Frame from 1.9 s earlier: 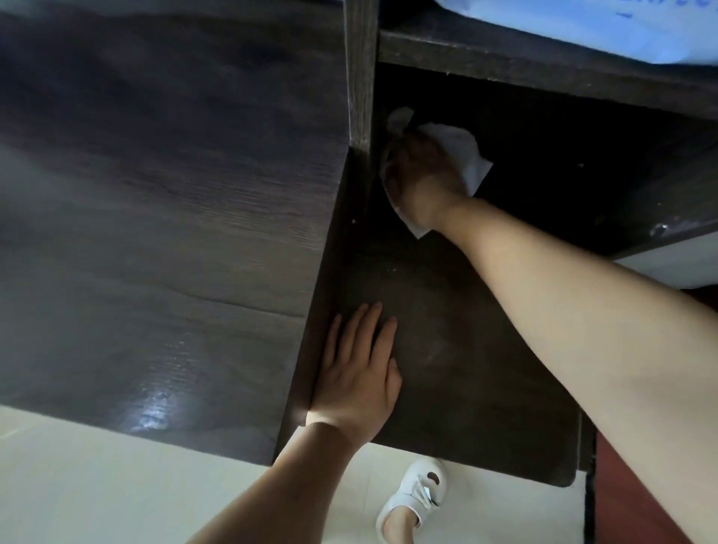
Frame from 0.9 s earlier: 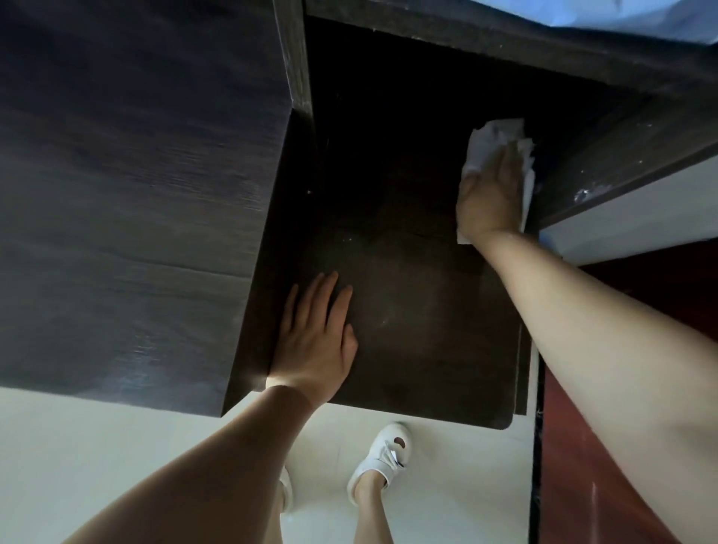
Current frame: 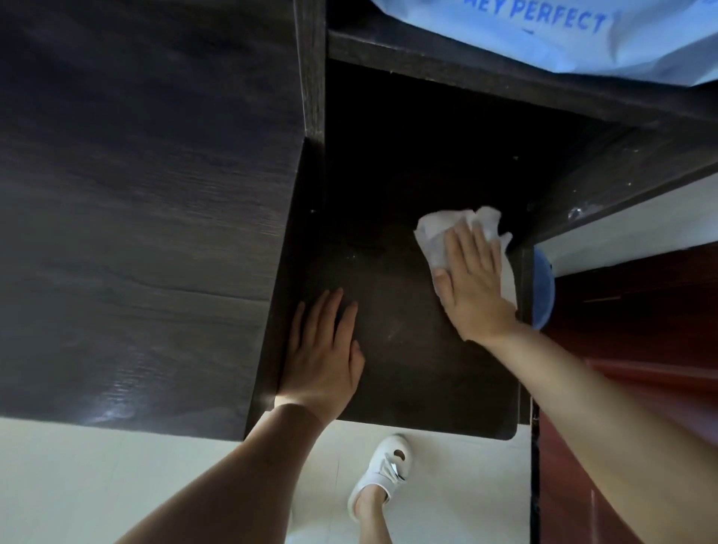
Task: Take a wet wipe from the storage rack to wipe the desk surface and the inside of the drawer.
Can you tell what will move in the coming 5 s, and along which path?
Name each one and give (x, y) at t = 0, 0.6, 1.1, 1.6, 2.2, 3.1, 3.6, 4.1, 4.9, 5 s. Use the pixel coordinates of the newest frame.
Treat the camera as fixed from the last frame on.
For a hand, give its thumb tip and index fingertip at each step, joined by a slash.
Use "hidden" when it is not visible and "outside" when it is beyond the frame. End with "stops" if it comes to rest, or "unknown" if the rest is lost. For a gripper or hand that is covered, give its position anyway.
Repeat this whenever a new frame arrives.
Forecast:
white wet wipe: (467, 256) (454, 219) (380, 247) (399, 311) (515, 364) (343, 409) (423, 405) (436, 383) (513, 348) (514, 306)
left hand: (351, 338)/(345, 301) (348, 340)/(344, 314) (227, 443)/(234, 409) (220, 419)/(207, 377) (204, 426)/(200, 379) (193, 443)/(202, 378) (212, 448)/(228, 419) (343, 387)/(350, 351) (347, 359)/(344, 333) (348, 360)/(347, 333)
right hand: (440, 263)/(452, 225) (414, 221)/(420, 189) (346, 262)/(350, 226) (380, 330)/(365, 286) (477, 361)/(489, 327) (319, 441)/(309, 400) (393, 427)/(401, 396) (413, 410)/(404, 365) (495, 344)/(512, 311) (506, 304)/(524, 270)

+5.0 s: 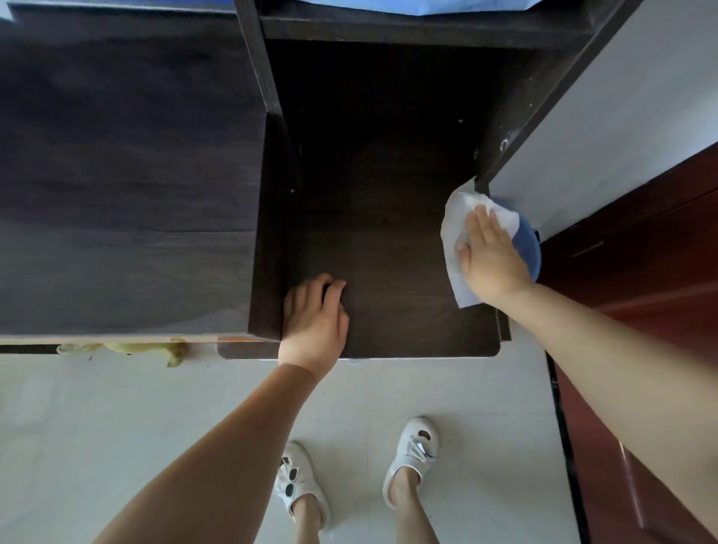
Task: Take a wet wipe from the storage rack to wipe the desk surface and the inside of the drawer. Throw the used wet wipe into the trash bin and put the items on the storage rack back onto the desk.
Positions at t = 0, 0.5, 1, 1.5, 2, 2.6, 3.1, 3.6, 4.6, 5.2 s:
white wet wipe: (476, 240) (416, 300) (350, 211) (507, 315) outside (569, 233) (499, 258) (608, 224) hidden hidden
left hand: (339, 307)/(336, 289) (336, 305)/(333, 286) (332, 302)/(324, 279) (383, 347)/(374, 327) (682, 263)/(663, 221) (517, 288)/(512, 280) (479, 310)/(473, 302) (594, 223)/(566, 212) unknown
right hand: (472, 243)/(482, 212) (390, 319)/(377, 286) (320, 223)/(315, 190) (505, 273)/(493, 271) outside (575, 217)/(566, 221) (499, 252)/(493, 251) (620, 190)/(608, 180) unknown

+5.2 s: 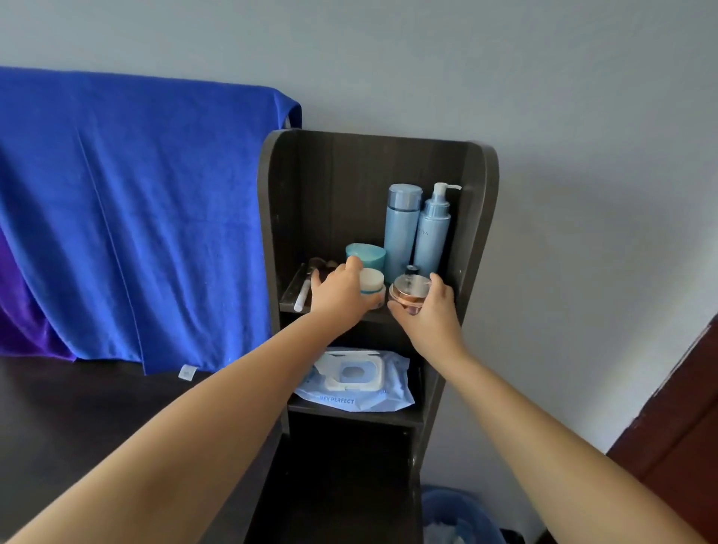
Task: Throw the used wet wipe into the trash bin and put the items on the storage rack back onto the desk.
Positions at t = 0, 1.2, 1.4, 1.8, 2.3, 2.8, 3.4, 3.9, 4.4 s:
small white cream jar: (371, 287) (211, 391) (211, 393) hidden hidden hidden (208, 392) stops
glass jar with rose-gold lid: (411, 293) (254, 396) (256, 400) stops
teal cream jar: (366, 257) (366, 257) (366, 257) (366, 257) (368, 262) (356, 248) (157, 388) (166, 410) (153, 407)
small square bottle with black cap: (412, 270) (412, 270) (412, 270) (412, 270) (408, 279) (407, 269) (219, 412) (213, 429) (214, 429)
green-handled makeup brush: (339, 299) (339, 299) (339, 299) (339, 299) (339, 299) (339, 299) (339, 299) (331, 291) (322, 283)
left hand: (382, 288)/(361, 268) (219, 394)/(211, 377) (218, 399)/(212, 379) (216, 347)/(217, 328) (377, 264)/(357, 233) (372, 260)/(350, 220) (169, 404)/(165, 368) (173, 432)/(172, 388) (250, 296)/(269, 286)
right hand: (387, 302)/(431, 270) (231, 403)/(264, 385) (233, 412)/(268, 387) (223, 374)/(231, 359) (399, 282)/(414, 264) (391, 273)/(408, 257) (203, 420)/(214, 406) (199, 435)/(217, 421) (300, 287)/(298, 288)

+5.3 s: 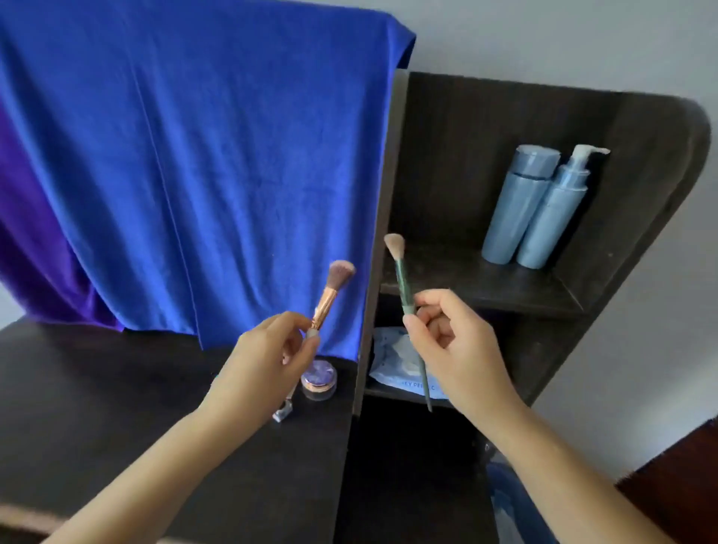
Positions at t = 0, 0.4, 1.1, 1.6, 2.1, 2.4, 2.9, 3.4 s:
white-handled makeup brush: (316, 320) (150, 384) (147, 393) stops
green-handled makeup brush: (409, 314) (180, 400) (189, 390) stops
blue capped bottle: (519, 204) (519, 204) (519, 204) (519, 204) (505, 204) (448, 243) (69, 303) (80, 326)
blue pump bottle: (555, 211) (555, 211) (555, 211) (555, 211) (544, 215) (518, 238) (152, 316) (129, 333)
left hand: (314, 335)/(312, 337) (148, 385)/(143, 392) (178, 323)/(168, 327) (481, 248)/(480, 219) (526, 219)/(502, 191) (473, 265)/(460, 220) (77, 328)/(78, 292) (88, 341)/(81, 314)
right hand: (403, 319)/(405, 312) (173, 386)/(179, 385) (185, 337)/(207, 327) (558, 235)/(564, 222) (523, 225)/(546, 212) (492, 253)/(521, 217) (136, 334)/(149, 310) (106, 348)/(135, 333)

